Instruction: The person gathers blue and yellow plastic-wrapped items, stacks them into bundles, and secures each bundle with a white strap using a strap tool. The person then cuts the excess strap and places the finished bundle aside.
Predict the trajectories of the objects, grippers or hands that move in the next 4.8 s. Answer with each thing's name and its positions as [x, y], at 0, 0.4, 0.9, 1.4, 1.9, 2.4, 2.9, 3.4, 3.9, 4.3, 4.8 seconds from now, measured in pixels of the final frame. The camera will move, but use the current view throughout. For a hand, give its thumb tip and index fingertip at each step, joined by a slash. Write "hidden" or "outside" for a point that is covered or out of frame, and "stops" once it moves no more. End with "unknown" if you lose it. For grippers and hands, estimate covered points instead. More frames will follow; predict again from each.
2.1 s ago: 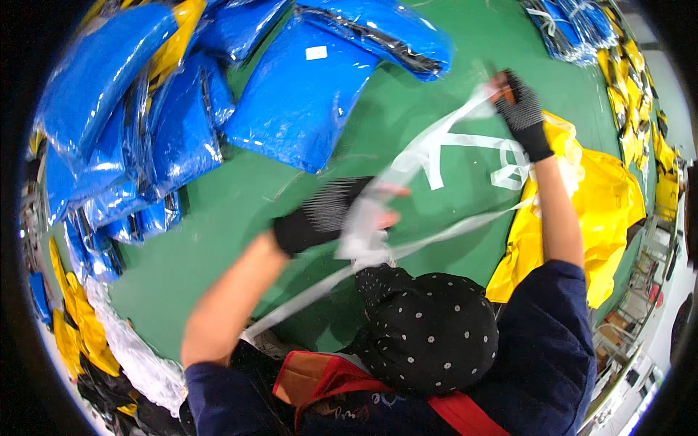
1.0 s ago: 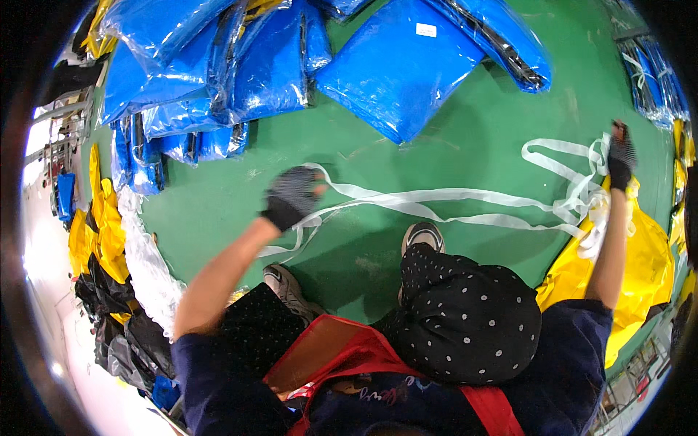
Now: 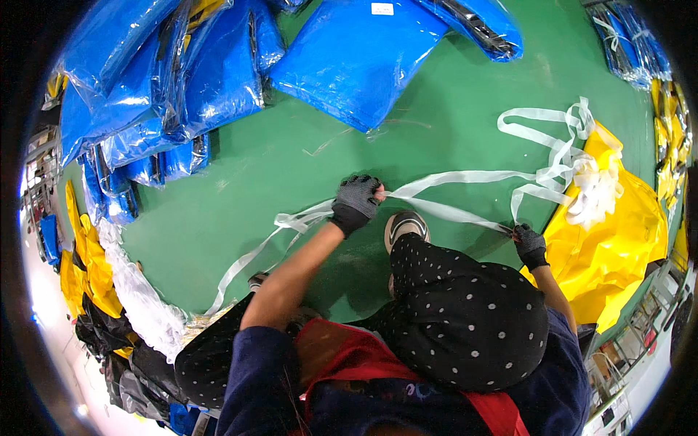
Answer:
white strap: [436, 179] [417, 154] [345, 146] [303, 157] [303, 157] [297, 161] [399, 124] stops
white strap: [436, 208] [383, 216] [446, 231] [342, 250] [341, 259] [344, 253] stops
orange thread snips: [509, 230] [530, 233] [507, 204] [472, 164] [421, 117] [504, 129] [481, 95] [418, 45] [410, 60] [405, 70] [393, 51]
blue plastic-wrapped item: [358, 57] [358, 57] [358, 57] [358, 57] [358, 57] [358, 57] [358, 57] [357, 24] [306, 152] [307, 159] [304, 172]
left hand: [388, 199]/[378, 189] [328, 164]/[327, 169] [139, 223]/[135, 215] [309, 262]/[306, 246] [311, 276]/[304, 264] [205, 220]/[195, 200] [228, 174]/[223, 161] [315, 44]/[286, 41] [365, 224]/[363, 203] [243, 236]/[264, 228] [264, 193]/[226, 184]
right hand: [515, 236]/[515, 231] [534, 238]/[536, 238] [587, 255]/[584, 245] [617, 169]/[617, 169] [413, 120]/[421, 112] [510, 130]/[507, 122] [465, 97]/[461, 100] [423, 28]/[407, 36] [329, 227]/[328, 215] [397, 73]/[407, 66] [376, 86]/[391, 47]

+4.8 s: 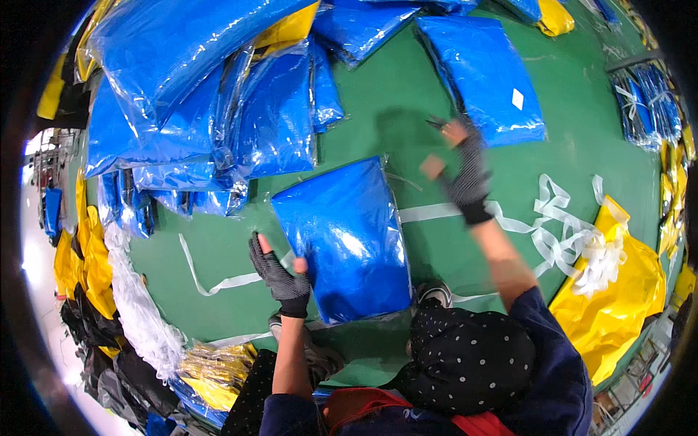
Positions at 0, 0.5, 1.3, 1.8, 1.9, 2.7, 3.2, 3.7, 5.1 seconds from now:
blue plastic-wrapped item: [347, 240] [347, 238] [339, 185] stops
blue plastic-wrapped item: [485, 78] [476, 81] [252, 192] [338, 251] [345, 254] [330, 210] [337, 213] stops
blue plastic-wrapped item: [174, 49] [174, 49] [174, 49] [174, 49] [174, 49] [174, 49] [157, 19] [148, 72] [343, 301]
left hand: [303, 255]/[263, 237] [359, 250]/[330, 218] [212, 275]/[214, 236] [296, 300]/[306, 290] [295, 307]/[306, 293] [336, 232]/[334, 199] [151, 159]/[155, 157] [113, 80]/[95, 71] [314, 339]/[302, 319]
right hand: [428, 165]/[449, 128] [518, 90]/[512, 95] [480, 107]/[445, 120] [360, 210]/[379, 160] [373, 218]/[394, 173] [376, 270]/[361, 243] outside [243, 24]/[236, 79] [392, 321]/[394, 298]

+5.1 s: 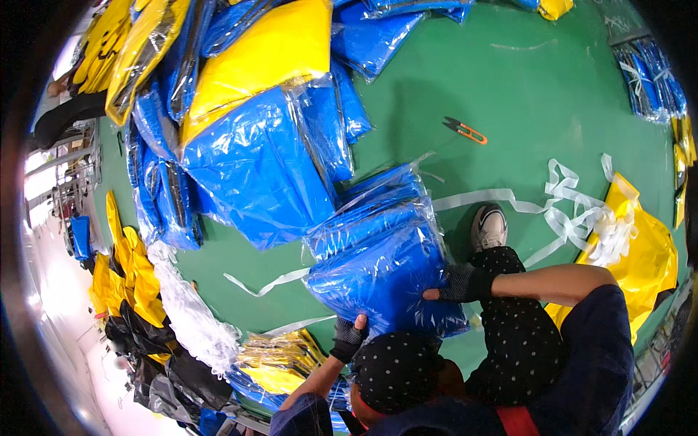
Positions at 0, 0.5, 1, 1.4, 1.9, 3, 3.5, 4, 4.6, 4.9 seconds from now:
blue plastic-wrapped item: [387, 281] [386, 246] [389, 190] [412, 212] [412, 212] [412, 212] [412, 212] hidden hidden hidden
blue plastic-wrapped item: [262, 169] [262, 169] [262, 169] [258, 187] [228, 185] [468, 93] [353, 302] [363, 274] [366, 256] [374, 236]
blue plastic-wrapped item: [325, 131] [325, 131] [325, 131] [328, 126] [404, 83] hidden [384, 258] [406, 208] [391, 194] [379, 196]
left hand: [364, 315]/[352, 300] [356, 255]/[315, 246] [375, 211]/[360, 187] [257, 231]/[233, 213] [179, 250]/[190, 236] [442, 64]/[433, 69] [311, 312]/[313, 305] [324, 311]/[331, 311] [339, 304]/[330, 294] [314, 264]/[277, 239]
right hand: [426, 293]/[427, 275] [415, 244]/[416, 229] [413, 233]/[426, 216] [333, 131]/[347, 119] [444, 74]/[441, 72] [515, 70]/[491, 82] [439, 324]/[421, 273] [423, 307]/[436, 236] [422, 286]/[427, 230] [421, 263]/[437, 207]

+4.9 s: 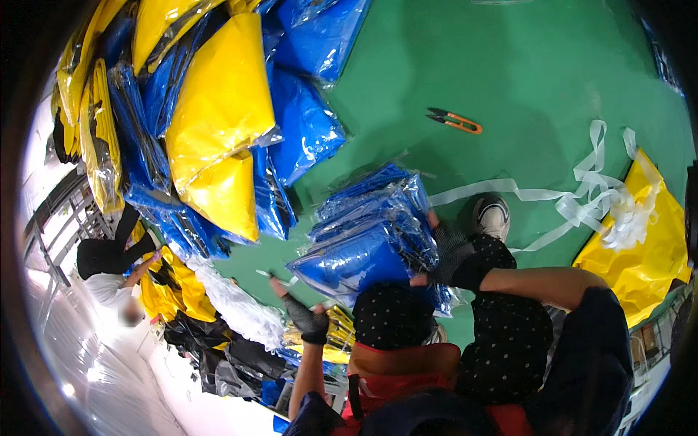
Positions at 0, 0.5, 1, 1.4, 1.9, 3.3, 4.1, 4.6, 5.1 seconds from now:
blue plastic-wrapped item: [365, 262] [370, 215] [354, 219] [357, 232] [357, 232] [357, 232] hidden hidden hidden
blue plastic-wrapped item: [322, 41] [322, 41] [317, 36] [297, 39] [448, 106] hidden [361, 229] [352, 231] hidden
blue plastic-wrapped item: [136, 131] [136, 131] [136, 131] [137, 203] [143, 210] [442, 107] [372, 284] [371, 273] [390, 226]
left hand: [319, 294]/[284, 276] [380, 212]/[365, 190] [369, 204]/[358, 190] [161, 199]/[136, 217] [187, 304]/[170, 307] [401, 137]/[423, 128] [336, 316]/[337, 306] [336, 304]/[319, 282] [361, 207]/[355, 199]
right hand: [412, 281]/[430, 214] [387, 228]/[416, 189] [334, 27]/[353, 42] [345, 13]/[352, 19] [518, 142]/[514, 137] [464, 70]/[469, 37] [414, 312]/[420, 257] [421, 300]/[422, 242] [390, 189]/[407, 175]

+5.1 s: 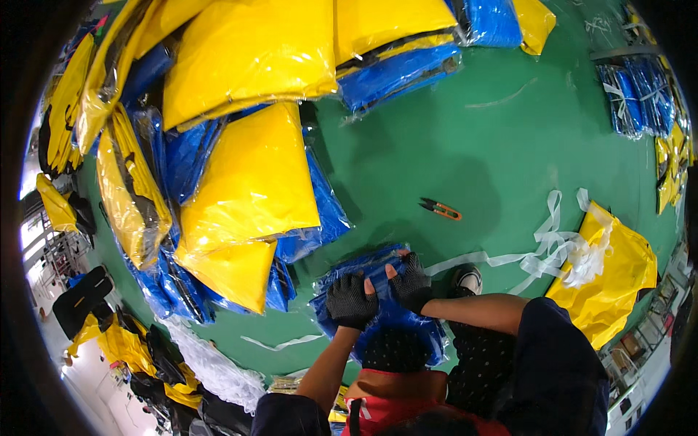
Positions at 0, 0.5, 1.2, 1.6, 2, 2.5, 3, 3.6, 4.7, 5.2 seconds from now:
blue plastic-wrapped item: [380, 296] [378, 291] [328, 298] [328, 298] [328, 298] [328, 298] [328, 298] hidden hidden hidden
blue plastic-wrapped item: [398, 76] [398, 76] [453, 210] [401, 196] [432, 228] [513, 216] [522, 176] [381, 361] [375, 307] [371, 294]
blue plastic-wrapped item: [489, 22] [489, 22] [489, 22] outside [538, 71] [546, 130] [471, 213] [385, 288] hidden hidden
yellow plastic-wrapped item: [393, 27] [393, 27] [425, 114] [364, 78] [342, 55] stops
left hand: [367, 284]/[360, 277] [363, 267]/[356, 266] [392, 211]/[391, 191] [338, 252]/[345, 235] [391, 290]/[386, 273] [466, 286]/[458, 256] [509, 146]/[498, 141] [332, 380]/[329, 367] [372, 315]/[349, 292] [380, 300]/[357, 279]
right hand: [390, 268]/[402, 255] [456, 108]/[446, 115] [504, 111]/[490, 108] [498, 28]/[473, 30] [532, 116]/[520, 104] [554, 220]/[545, 195] [554, 157]/[536, 155] [420, 367]/[421, 330] [387, 324]/[432, 302] [397, 301]/[431, 283]

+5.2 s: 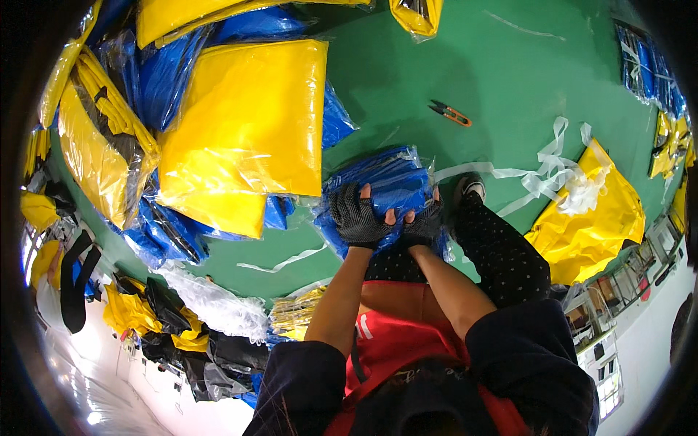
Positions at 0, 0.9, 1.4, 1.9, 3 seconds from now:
white strap: [456, 170] [456, 170] [333, 229] [454, 201] [423, 224]
left hand: [392, 208]/[367, 185] [390, 200]/[370, 177] [322, 224]/[322, 225] [276, 271]/[288, 280] [434, 248]/[430, 245]
right hand: [407, 208]/[440, 190] [402, 202]/[435, 182] [469, 157]/[454, 155] [512, 193]/[498, 176] [449, 326]/[443, 305]

